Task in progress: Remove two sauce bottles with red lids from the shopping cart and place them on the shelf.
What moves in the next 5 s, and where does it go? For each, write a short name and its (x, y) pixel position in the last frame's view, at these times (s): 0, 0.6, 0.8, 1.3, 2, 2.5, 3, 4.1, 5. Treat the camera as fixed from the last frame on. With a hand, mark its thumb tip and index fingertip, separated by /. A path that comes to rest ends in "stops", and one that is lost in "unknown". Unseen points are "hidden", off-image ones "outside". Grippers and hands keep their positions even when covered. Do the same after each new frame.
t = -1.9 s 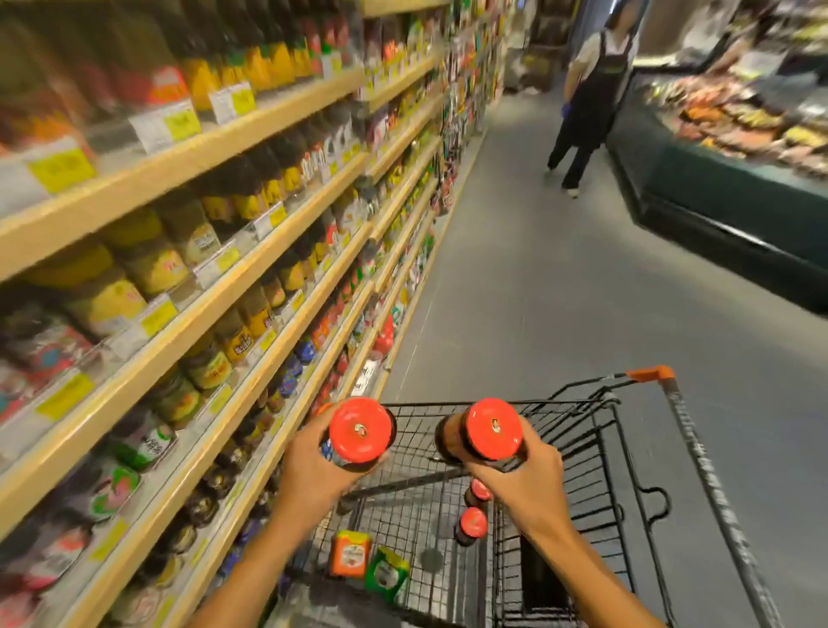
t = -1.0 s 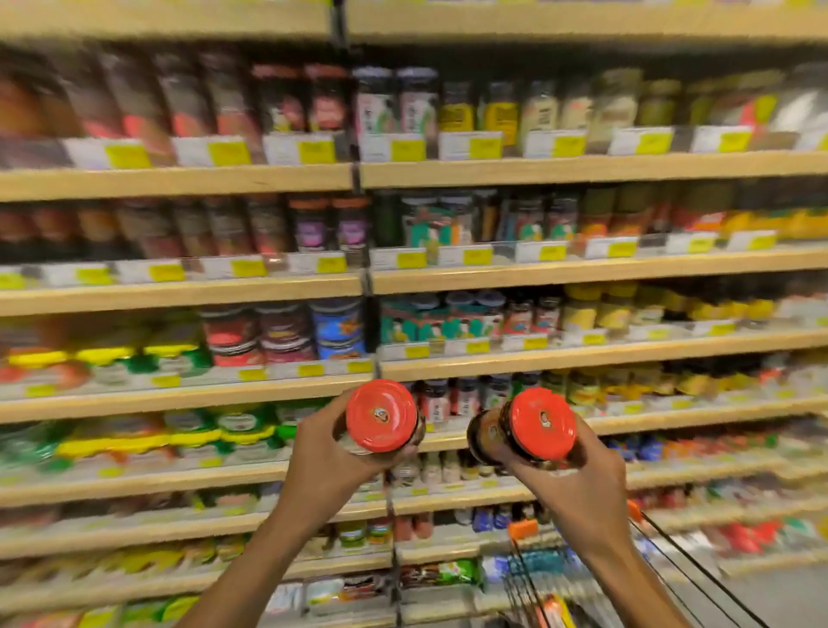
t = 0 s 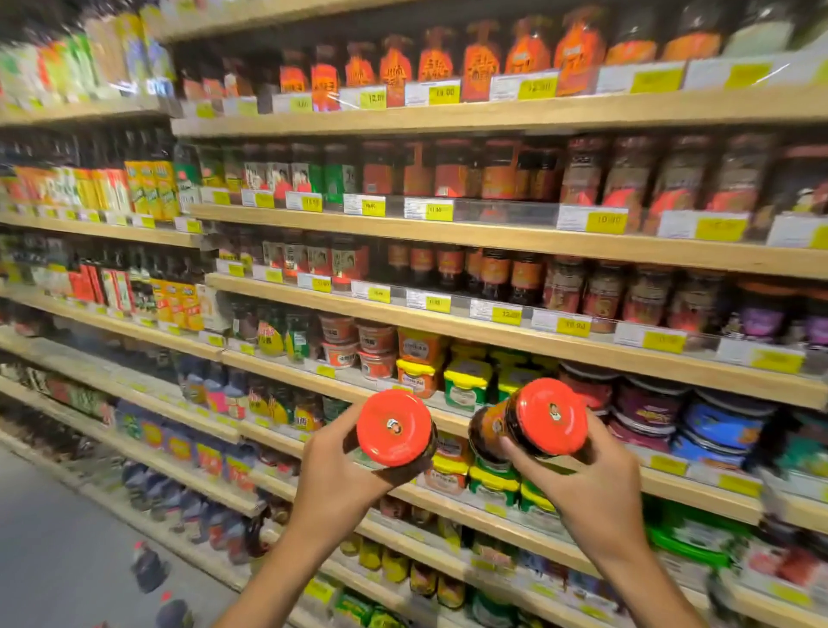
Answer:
red-lidded sauce jar with red label: (397, 433) (375, 329) (367, 313) (337, 280) (333, 278) (342, 271) (359, 268) (382, 259) (379, 263)
slim red-lidded sauce jar: (530, 422) (467, 318) (454, 303) (419, 279) (421, 268) (427, 265) stops
left hand: (431, 473)/(404, 412) (402, 352)/(381, 309) (391, 332)/(372, 295) (349, 297)/(339, 265) (338, 291)/(328, 253) (347, 283)/(336, 245) (361, 281)/(352, 245) (384, 264)/(362, 272) (372, 356)/(390, 334)
right hand: (504, 458)/(532, 403) (444, 335)/(469, 305) (430, 316)/(460, 284) (390, 285)/(426, 265) (391, 275)/(421, 258) (411, 258)/(434, 275) (402, 273)/(434, 270) (397, 296)/(421, 266) (417, 376)/(443, 346)

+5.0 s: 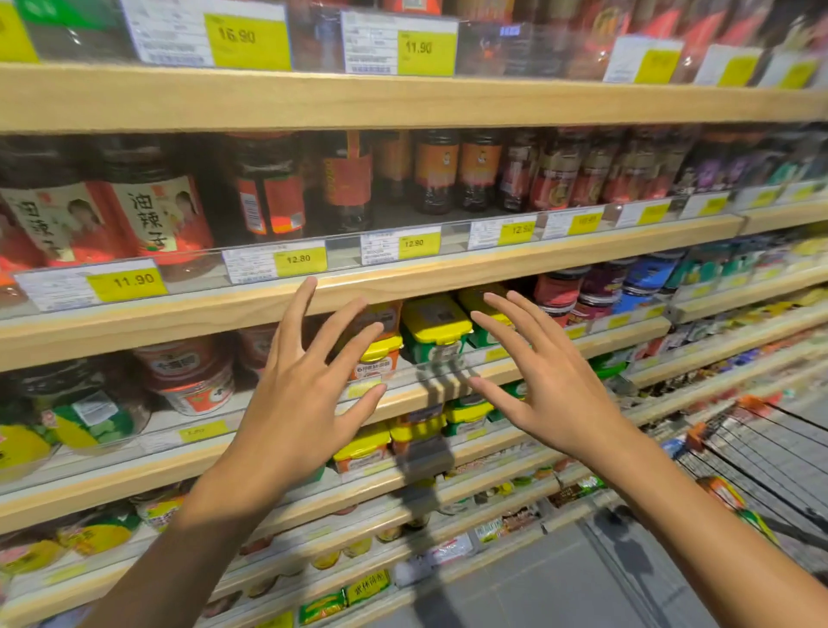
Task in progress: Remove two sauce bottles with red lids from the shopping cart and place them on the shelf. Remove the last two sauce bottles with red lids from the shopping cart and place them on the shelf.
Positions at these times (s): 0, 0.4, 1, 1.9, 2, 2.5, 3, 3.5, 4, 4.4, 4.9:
left hand: (382, 383)/(376, 328) (485, 397)/(478, 347) outside outside outside outside outside outside outside outside outside
right hand: (473, 376)/(480, 312) (569, 401)/(572, 335) outside outside outside outside outside outside outside outside outside

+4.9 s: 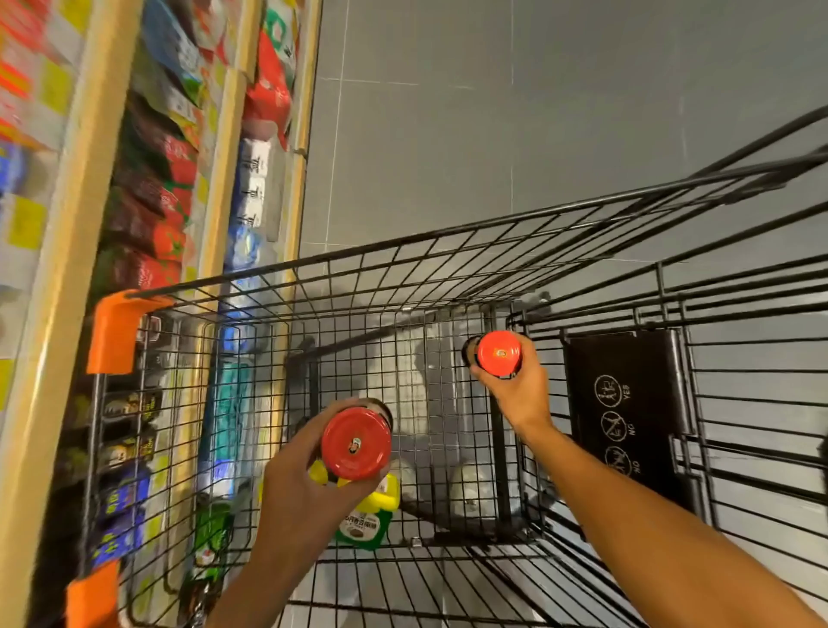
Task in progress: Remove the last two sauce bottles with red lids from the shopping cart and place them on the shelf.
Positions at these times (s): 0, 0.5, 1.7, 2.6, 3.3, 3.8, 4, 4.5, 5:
red-lidded sauce jar with red label: (356, 440) (263, 524) hidden hidden hidden hidden hidden hidden hidden
red-lidded sauce jar with orange label: (494, 354) (522, 381) hidden hidden hidden hidden hidden hidden hidden
left hand: (393, 487)/(365, 413) (353, 602)/(239, 454) unknown
right hand: (470, 377)/(501, 339) (487, 423)/(530, 346) unknown

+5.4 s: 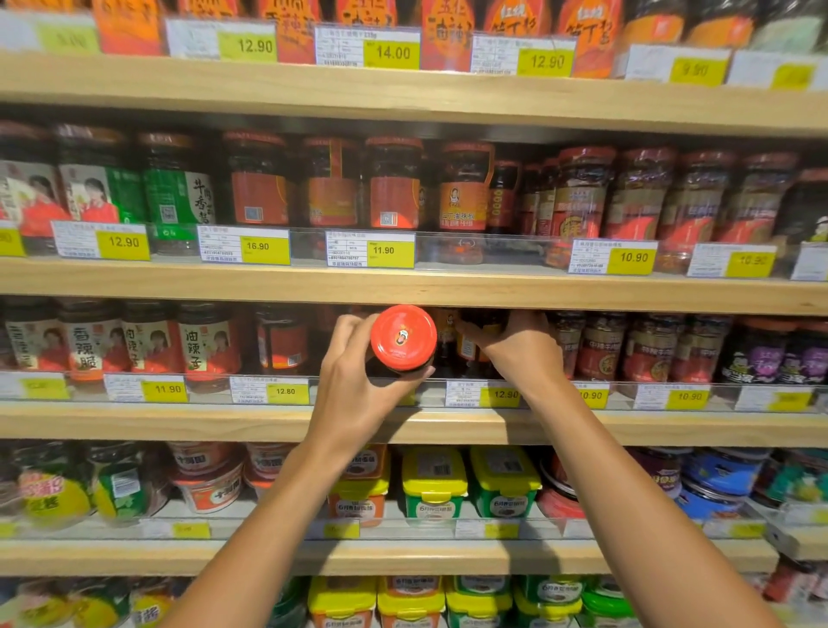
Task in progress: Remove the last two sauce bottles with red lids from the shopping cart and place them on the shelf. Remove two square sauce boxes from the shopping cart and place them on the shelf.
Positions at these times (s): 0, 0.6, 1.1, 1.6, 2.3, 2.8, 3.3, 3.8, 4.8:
red-lidded sauce jar with red label: (402, 339) (412, 341) (420, 341) (420, 341) hidden hidden hidden hidden hidden
left hand: (431, 370)/(393, 319) (429, 337)/(378, 332) (423, 362)/(391, 335) (469, 455)/(472, 423) (787, 609)/(774, 550) outside outside outside outside
right hand: (458, 318)/(498, 308) (473, 357)/(518, 367) (481, 384)/(510, 333) (536, 444)/(538, 405) outside outside outside outside outside

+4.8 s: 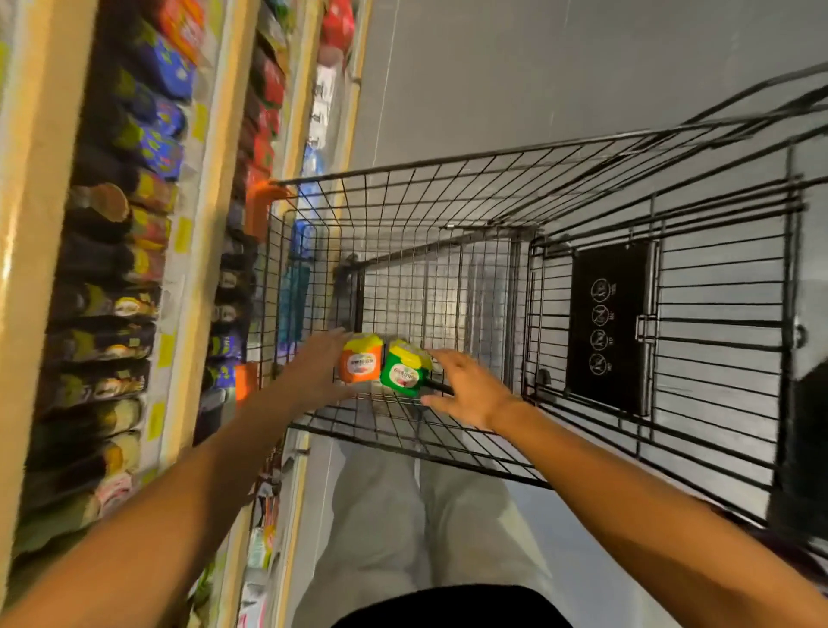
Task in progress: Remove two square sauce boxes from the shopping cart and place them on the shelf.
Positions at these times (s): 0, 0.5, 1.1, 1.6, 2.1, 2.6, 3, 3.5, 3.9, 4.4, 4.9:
orange sauce box with yellow lid: (361, 359) (364, 357) (362, 360) (364, 355) (338, 317) (294, 255) (294, 241) (8, 409) outside hidden hidden
green sauce box with yellow lid: (405, 369) (405, 368) (405, 370) (405, 361) (441, 318) (492, 301) (570, 276) (373, 254) outside hidden hidden
left hand: (359, 391)/(354, 332) (359, 388)/(356, 326) (355, 389)/(355, 333) (355, 379)/(361, 330) (342, 352)/(319, 278) (290, 348)/(242, 170) (282, 367)/(207, 111) (93, 539)/outside unknown
right hand: (423, 398)/(430, 348) (408, 398)/(416, 346) (404, 398)/(408, 344) (405, 384)/(409, 331) (441, 366)/(450, 276) (480, 401)/(532, 224) (536, 420)/(653, 174) (402, 424)/(343, 102) unknown

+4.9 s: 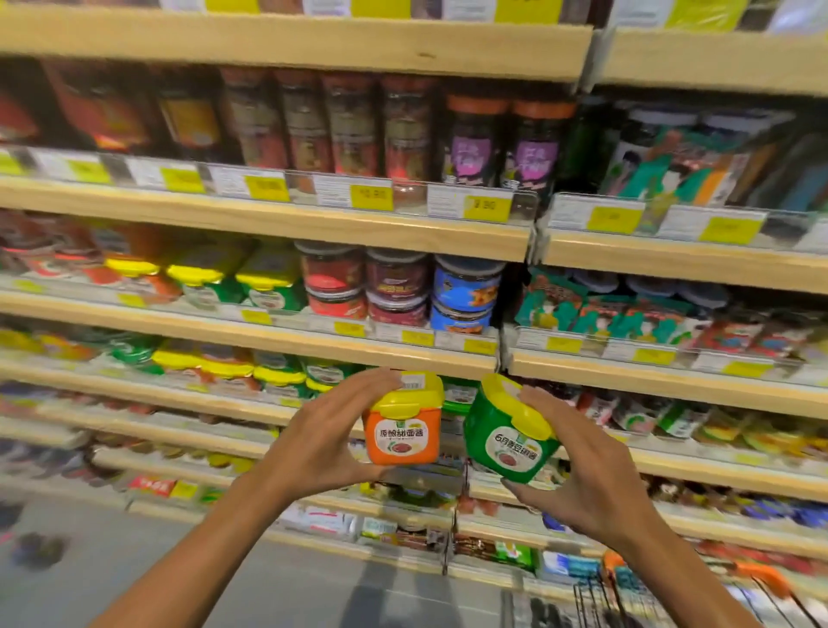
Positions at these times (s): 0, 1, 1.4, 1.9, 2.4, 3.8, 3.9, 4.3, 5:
orange sauce box with yellow lid: (402, 420) (45, 536) outside (43, 348) (104, 305) (54, 323) (53, 326) (65, 332) (80, 335)
green sauce box with yellow lid: (511, 430) (249, 435) (165, 408) (190, 338) (206, 300) (227, 258) (237, 255) (236, 256) (216, 255)
left hand: (399, 462)/(399, 376) (72, 595)/(4, 482) outside (48, 398)/(30, 304) (108, 348)/(92, 269) (63, 362)/(41, 290) (63, 365)/(38, 294) (73, 372)/(51, 300) (86, 373)/(65, 302)
right hand: (510, 482)/(524, 392) (265, 493)/(245, 388) (171, 468)/(167, 362) (190, 383)/(200, 297) (211, 343)/(211, 271) (239, 295)/(233, 241) (248, 287)/(252, 241) (239, 281)/(252, 239) (211, 282)/(225, 239)

